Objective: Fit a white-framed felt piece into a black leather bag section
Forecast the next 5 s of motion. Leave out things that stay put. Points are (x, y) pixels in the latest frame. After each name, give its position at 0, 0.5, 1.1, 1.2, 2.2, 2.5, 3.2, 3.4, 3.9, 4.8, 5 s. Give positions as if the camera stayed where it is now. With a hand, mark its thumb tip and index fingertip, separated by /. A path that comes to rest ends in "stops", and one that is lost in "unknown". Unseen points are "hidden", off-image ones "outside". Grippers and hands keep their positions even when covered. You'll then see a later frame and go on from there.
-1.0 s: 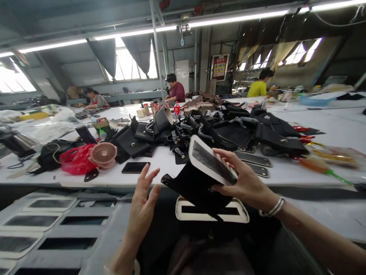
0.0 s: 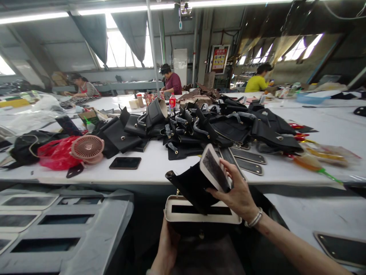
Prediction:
white-framed dark felt piece: (214, 172) (204, 191) (195, 212) (194, 210) (197, 210) (199, 209) (203, 208) (202, 207) (202, 207) (205, 210) (205, 211)
black leather bag section: (202, 224) (200, 226) (191, 235) (191, 235) (194, 236) (192, 235) (190, 238) (190, 239) (188, 240) (184, 243) (183, 245)
right hand: (209, 186)/(220, 161) (212, 200)/(208, 176) (207, 222)/(191, 195) (208, 224)/(191, 197) (201, 214)/(190, 201) (199, 212)/(181, 205) (186, 219)/(178, 214) (180, 213)/(178, 216) (176, 212)/(171, 209) (174, 214)/(168, 215) (177, 214)/(171, 212)

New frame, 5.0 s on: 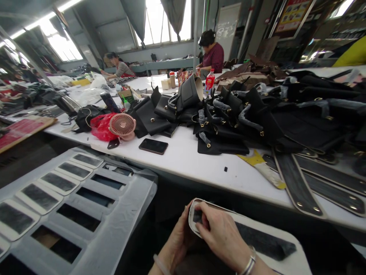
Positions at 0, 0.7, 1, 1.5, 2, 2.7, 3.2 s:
white-framed dark felt piece: (246, 238) (246, 238) (247, 238) (249, 238) (251, 237) (252, 234) (245, 231)
black leather bag section: (205, 254) (200, 245) (200, 245) (200, 244) (249, 263) (253, 263) (241, 253)
left hand: (187, 206)/(197, 204) (190, 205)/(199, 202) (191, 206)/(198, 201) (193, 207)/(198, 200) (197, 205)/(197, 196) (237, 240)/(253, 219) outside
right hand: (204, 223)/(196, 218) (204, 226)/(196, 226) (208, 229)/(195, 224) (209, 231)/(195, 220) (206, 231)/(195, 219) (289, 234)/(268, 238) (274, 225)/(256, 221)

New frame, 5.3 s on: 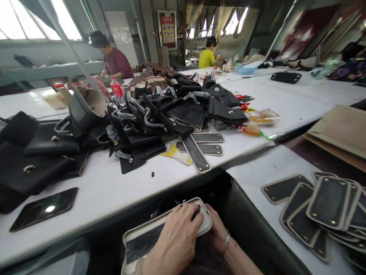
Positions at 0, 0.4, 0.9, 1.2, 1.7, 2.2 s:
white-framed dark felt piece: (166, 235) (172, 234) (169, 235) (170, 233) (171, 229) (171, 229)
left hand: (196, 225)/(205, 222) (198, 200)/(206, 199) (196, 201)/(207, 205) (198, 203)/(205, 205) (188, 206)/(197, 200) (189, 212)/(199, 201)

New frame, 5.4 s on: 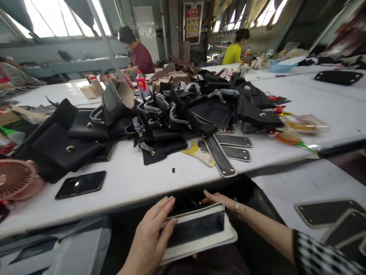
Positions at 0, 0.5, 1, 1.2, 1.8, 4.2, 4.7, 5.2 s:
white-framed dark felt piece: (192, 231) (190, 229) (190, 231) (191, 235) (189, 237) (181, 240) (183, 243) (193, 236)
black leather bag section: (192, 252) (190, 239) (194, 251) (197, 255) (197, 258) (174, 271) (177, 272) (193, 261)
left hand: (172, 221)/(174, 201) (206, 210)/(213, 207) (206, 210)/(208, 208) (206, 210)/(207, 212) (202, 214)/(206, 215) unknown
right hand: (204, 189)/(202, 203) (195, 181)/(191, 185) (191, 195)/(191, 197) (199, 194)/(202, 201) (210, 207)/(215, 215) (151, 224)/(165, 236) (146, 230)/(147, 233) (187, 218)/(178, 212)

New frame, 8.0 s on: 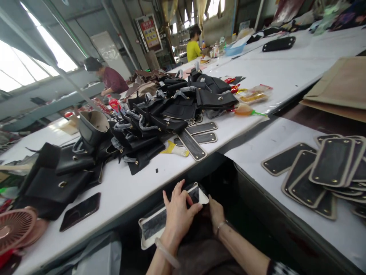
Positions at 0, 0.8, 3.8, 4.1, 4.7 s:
white-framed dark felt piece: (172, 216) (172, 215) (166, 215) (168, 215) (181, 209)
black leather bag section: (186, 231) (174, 236) (177, 228) (167, 218) (169, 209)
left hand: (196, 206)/(191, 207) (179, 217)/(182, 220) (152, 218)/(147, 203) (201, 219)/(202, 186) (204, 212)/(208, 194)

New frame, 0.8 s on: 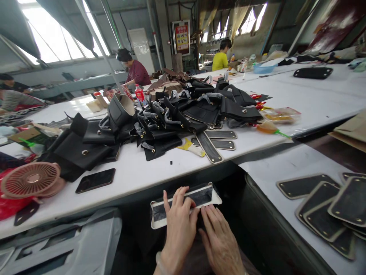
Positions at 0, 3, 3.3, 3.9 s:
black leather bag section: (186, 223) (188, 217) (180, 206) (179, 199)
left hand: (193, 207)/(196, 210) (166, 201)/(163, 187) (215, 215)/(221, 184) (219, 210)/(224, 195)
right hand: (203, 229)/(202, 210) (230, 191)/(222, 196) (190, 192)/(189, 180) (211, 178)/(212, 185)

